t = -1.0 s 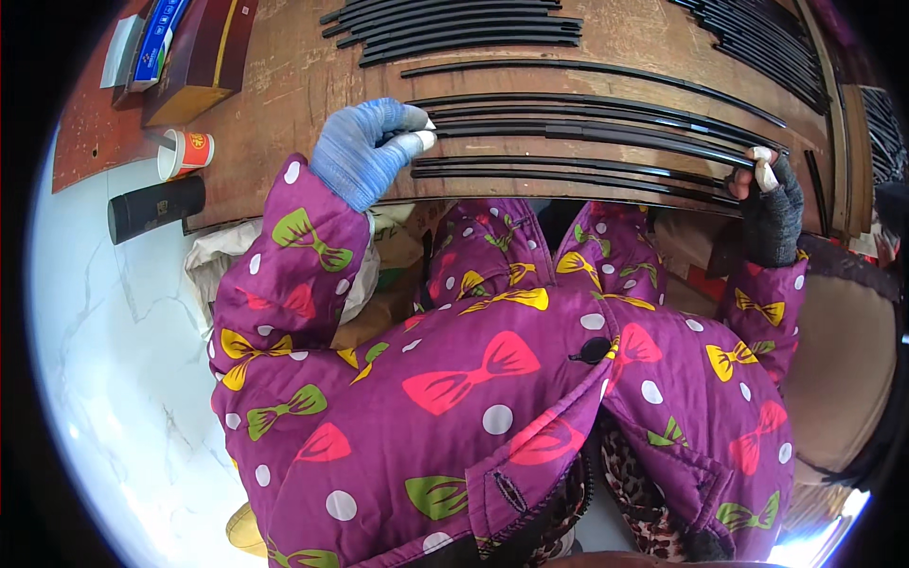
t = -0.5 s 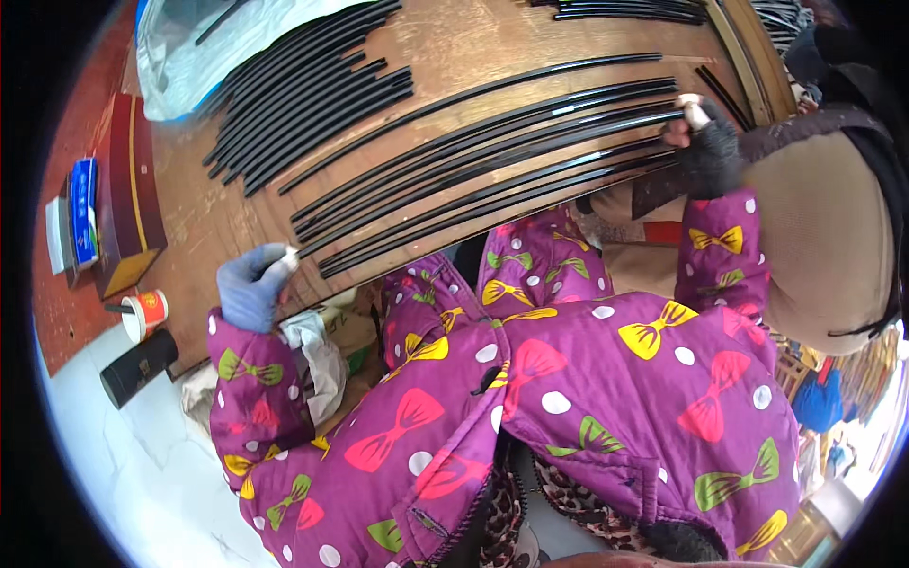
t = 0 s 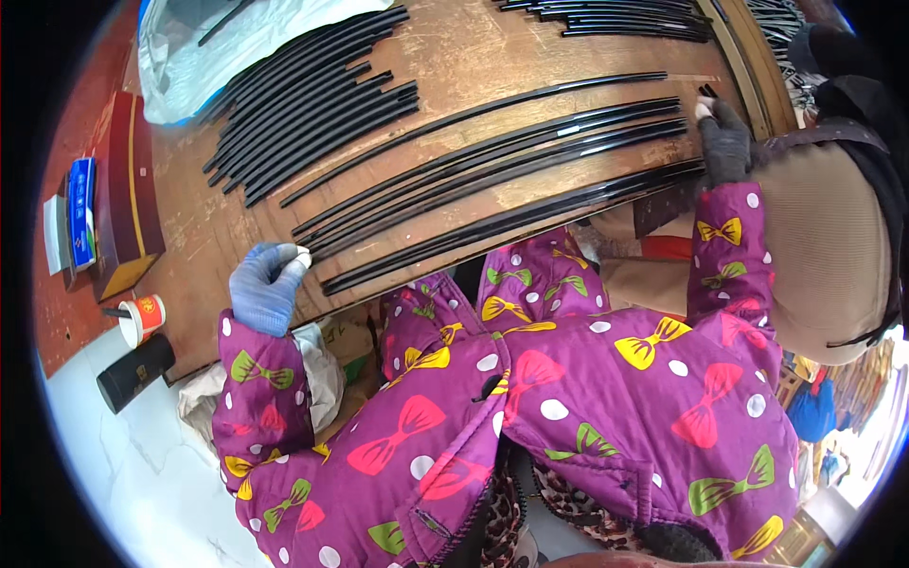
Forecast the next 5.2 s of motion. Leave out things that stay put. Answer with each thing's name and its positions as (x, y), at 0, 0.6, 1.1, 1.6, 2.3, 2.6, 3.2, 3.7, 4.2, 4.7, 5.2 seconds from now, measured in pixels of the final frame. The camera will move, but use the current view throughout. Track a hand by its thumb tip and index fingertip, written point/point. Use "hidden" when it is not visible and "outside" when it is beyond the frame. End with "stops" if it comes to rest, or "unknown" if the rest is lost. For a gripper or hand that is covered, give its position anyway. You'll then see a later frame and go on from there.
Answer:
long black rod with sleeve: (490, 169) (471, 172) stops
thick matte black tube: (330, 146) (343, 142) (345, 148) (367, 154) (395, 180) (366, 200) (401, 182) (432, 187) (399, 191) (438, 178) (452, 180)
thin glossy black rod: hidden (642, 34) (643, 39) (550, 89) (565, 112) (548, 98) (568, 121) (581, 136) (558, 132) (559, 141) (577, 138)
left hand: (303, 261)/(300, 252) (306, 171)/(298, 145) (313, 171)/(311, 153) (323, 199)/(314, 177) (355, 213)/(357, 198) (324, 246)/(319, 224) (331, 226)/(327, 206) (386, 215)/(383, 193) (327, 225)/(326, 207) (335, 230)/(335, 216) (314, 247)/(313, 233)
right hand: (701, 104)/(700, 98) (648, 43)/(642, 22) (636, 44)/(627, 25) (577, 103)/(563, 83) (536, 133)/(512, 118) (650, 44)/(647, 20) (642, 92)/(625, 85) (515, 163)/(501, 158) (639, 109)/(621, 101) (627, 119)/(614, 120) (675, 115)/(646, 113)

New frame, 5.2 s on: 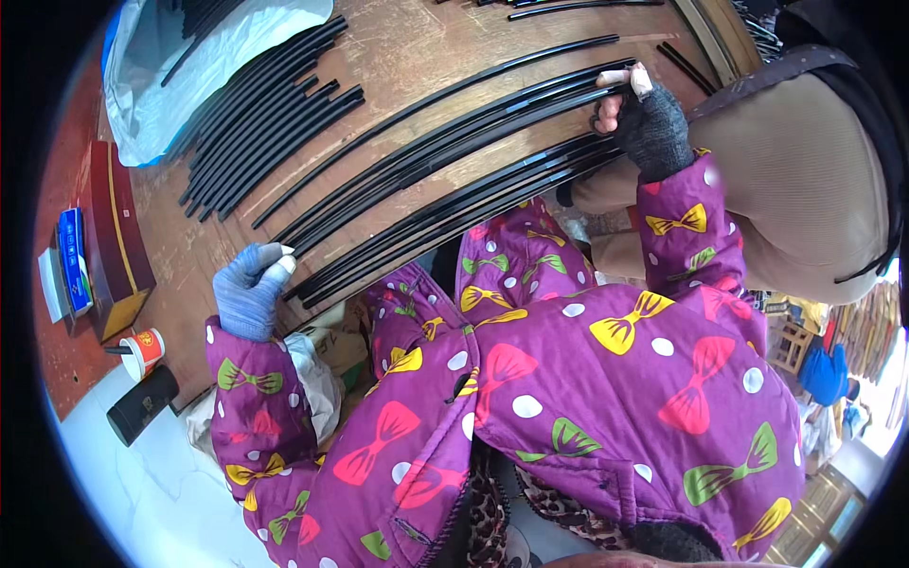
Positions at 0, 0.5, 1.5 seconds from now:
thick matte black tube: (412, 176) (403, 192) (397, 192)
thin glossy black rod: (540, 114) (576, 118) (558, 119)
thick matte black tube: (286, 152) (286, 152) (303, 157)
left hand: (287, 263)/(285, 250) (279, 272)/(277, 262) (273, 192)/(263, 171)
right hand: (634, 73)/(604, 76) (688, 80)/(675, 75) (603, 13)/outside

